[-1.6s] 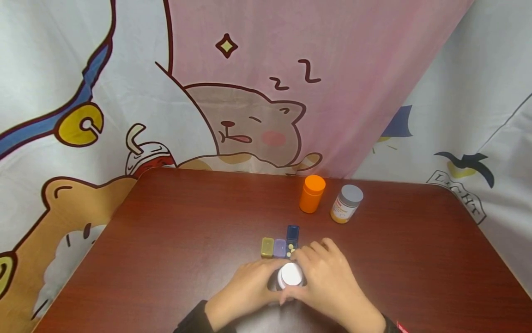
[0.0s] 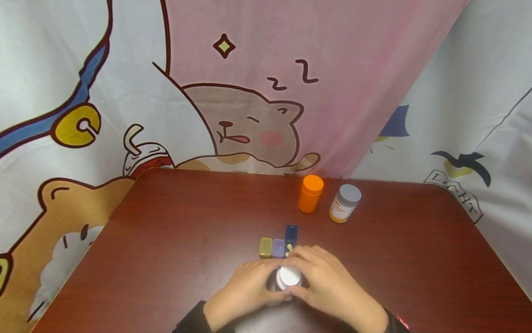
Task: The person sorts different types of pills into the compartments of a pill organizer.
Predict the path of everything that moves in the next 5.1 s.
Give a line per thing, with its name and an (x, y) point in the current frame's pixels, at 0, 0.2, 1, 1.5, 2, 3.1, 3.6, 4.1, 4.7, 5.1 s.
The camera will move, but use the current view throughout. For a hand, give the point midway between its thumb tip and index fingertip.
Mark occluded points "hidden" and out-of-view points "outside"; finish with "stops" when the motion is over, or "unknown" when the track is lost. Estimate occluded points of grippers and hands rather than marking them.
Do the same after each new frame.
white pill bottle with dark blue label and white cap: (288, 278) (288, 279) (288, 278) (288, 278) (287, 278) (286, 277) (286, 276) (310, 259) (373, 231) (380, 229)
left hand: (291, 285) (291, 284) (291, 286) (291, 284) (291, 284) (290, 283) (289, 284) (285, 277) stops
right hand: (282, 282) (281, 282) (294, 271) (284, 281) (282, 282) (282, 279) (283, 277) (310, 254) (377, 222) (385, 221)

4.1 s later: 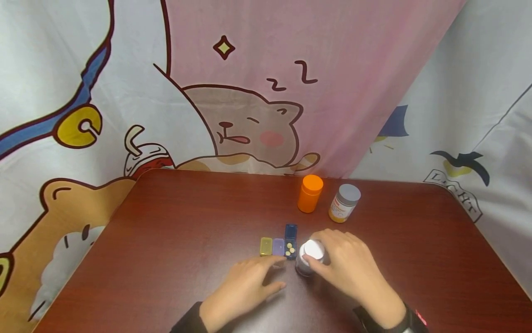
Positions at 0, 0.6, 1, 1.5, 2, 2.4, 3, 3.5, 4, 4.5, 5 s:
white pill bottle with dark blue label and white cap: (309, 257) (372, 230) (379, 228) stops
left hand: (285, 277) (284, 276) (284, 275) (284, 276) (275, 265) (257, 251) (267, 251) (274, 248) (274, 249) (273, 248) (270, 251)
right hand: (310, 253) (376, 221) (384, 220) (386, 221) (390, 217) (351, 222) (297, 236) (286, 232) (285, 237) (289, 260) (288, 263)

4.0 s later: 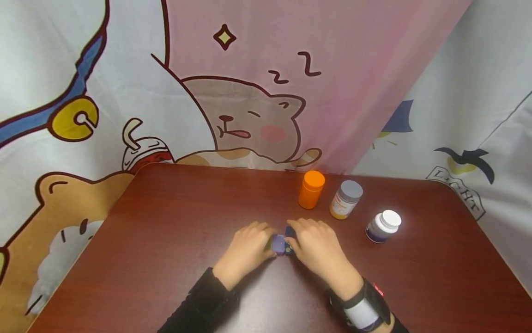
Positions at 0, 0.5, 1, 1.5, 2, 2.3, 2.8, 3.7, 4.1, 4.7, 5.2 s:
right hand: (286, 234) (289, 258) (289, 261) (285, 256) (280, 247) (279, 248) (276, 247) (276, 220) (279, 217) (323, 193) (339, 189)

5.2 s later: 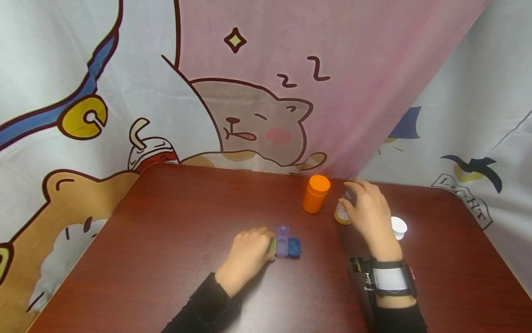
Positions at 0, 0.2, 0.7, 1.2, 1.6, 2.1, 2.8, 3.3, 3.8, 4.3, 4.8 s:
grey pill bottle with white and orange label: (343, 212) (343, 212) (345, 213) (344, 231) (326, 257) (289, 279) (282, 283) (292, 285) stops
grey bottle cap with orange inner rim: (351, 196) (351, 196) (353, 199) (352, 216) (336, 243) (300, 274) (290, 279) (296, 277) (296, 276) (298, 279) (299, 280)
left hand: (272, 254) (272, 253) (272, 254) (275, 250) (282, 258) (300, 283) (296, 290) (301, 288) (301, 286) (301, 288) (301, 291)
right hand: (345, 193) (346, 194) (347, 198) (344, 219) (326, 250) (292, 282) (280, 285) (286, 283) (287, 283) stops

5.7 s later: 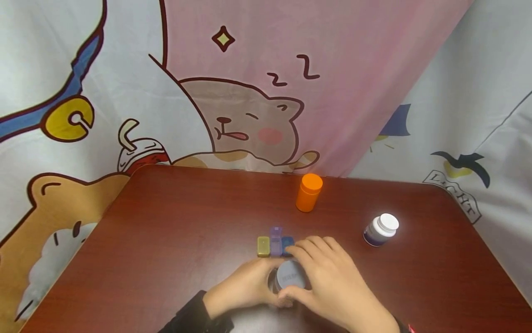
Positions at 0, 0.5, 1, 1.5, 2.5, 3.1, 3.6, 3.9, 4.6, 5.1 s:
right hand: (281, 279) (278, 282) (279, 285) (290, 291) (283, 281) (283, 281) (288, 282) (286, 281) (285, 282) (289, 277)

